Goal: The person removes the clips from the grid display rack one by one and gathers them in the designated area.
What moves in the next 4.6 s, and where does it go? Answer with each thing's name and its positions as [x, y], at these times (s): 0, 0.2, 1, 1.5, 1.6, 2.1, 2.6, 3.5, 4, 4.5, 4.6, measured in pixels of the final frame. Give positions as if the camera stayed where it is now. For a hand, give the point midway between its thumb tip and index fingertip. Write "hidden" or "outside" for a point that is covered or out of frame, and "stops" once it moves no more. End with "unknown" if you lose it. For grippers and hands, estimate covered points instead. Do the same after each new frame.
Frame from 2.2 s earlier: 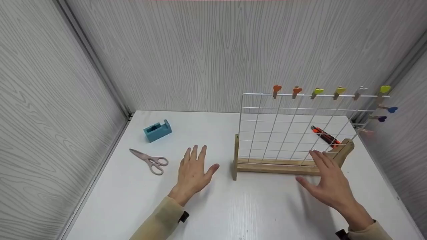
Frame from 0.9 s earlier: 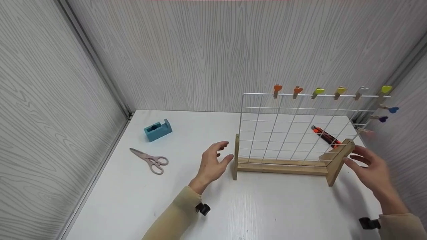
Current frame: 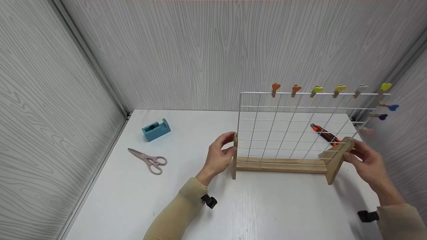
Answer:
white wire grid rack with wooden base: [296, 132] [296, 132] [294, 132] [273, 130] [267, 129] [250, 129] stops
left hand: [233, 137] [234, 137] [232, 137] [213, 134] [208, 134] [194, 133] stops
right hand: [339, 144] [339, 144] [339, 143] [319, 140] [313, 140] [296, 138] [296, 138] [302, 137] [279, 111] [246, 76] [241, 73]

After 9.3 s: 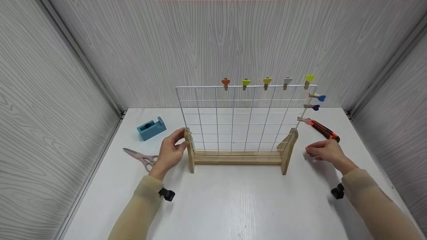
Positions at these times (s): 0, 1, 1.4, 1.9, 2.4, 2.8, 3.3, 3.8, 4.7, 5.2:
right hand: [303, 145] [303, 149] [307, 147] [301, 144] [283, 144] [271, 132] [251, 99] [234, 74] [222, 79] [223, 75]

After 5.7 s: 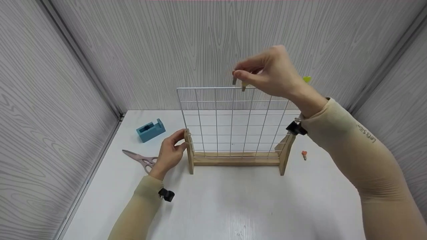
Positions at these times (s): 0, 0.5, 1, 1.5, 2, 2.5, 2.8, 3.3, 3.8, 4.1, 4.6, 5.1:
orange heart clip: [234, 78] [261, 91] [301, 107] [320, 117] [322, 129] [314, 152] [311, 155] stops
right hand: [232, 71] [260, 84] [298, 101] [320, 110] [319, 122] [309, 144] [308, 148] [308, 149] [312, 144] [312, 137] [307, 129] [292, 129]

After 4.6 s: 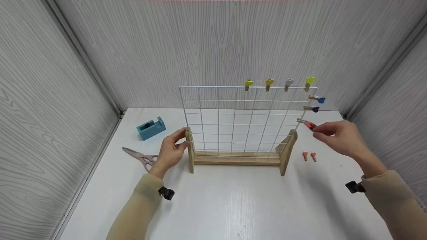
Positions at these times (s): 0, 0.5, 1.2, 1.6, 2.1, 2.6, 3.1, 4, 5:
lime green heart clip: [248, 84] [248, 84] [248, 84] [248, 84] [247, 85] [247, 83] [264, 83] [315, 113] [331, 151]
right hand: [310, 130] [294, 130] [268, 84] [249, 77] [244, 80] [244, 77] [263, 79] [314, 108] [327, 146]

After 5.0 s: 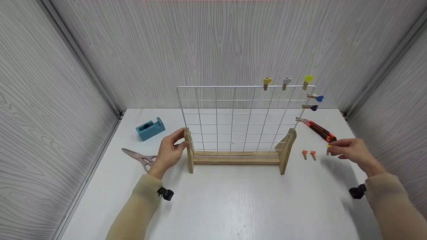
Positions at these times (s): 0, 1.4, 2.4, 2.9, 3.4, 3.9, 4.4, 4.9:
lime green heart clip: [329, 149] [321, 155] stops
right hand: [324, 144] [320, 148] [331, 112] [326, 89] [294, 67] [265, 77] [263, 79] [267, 73]

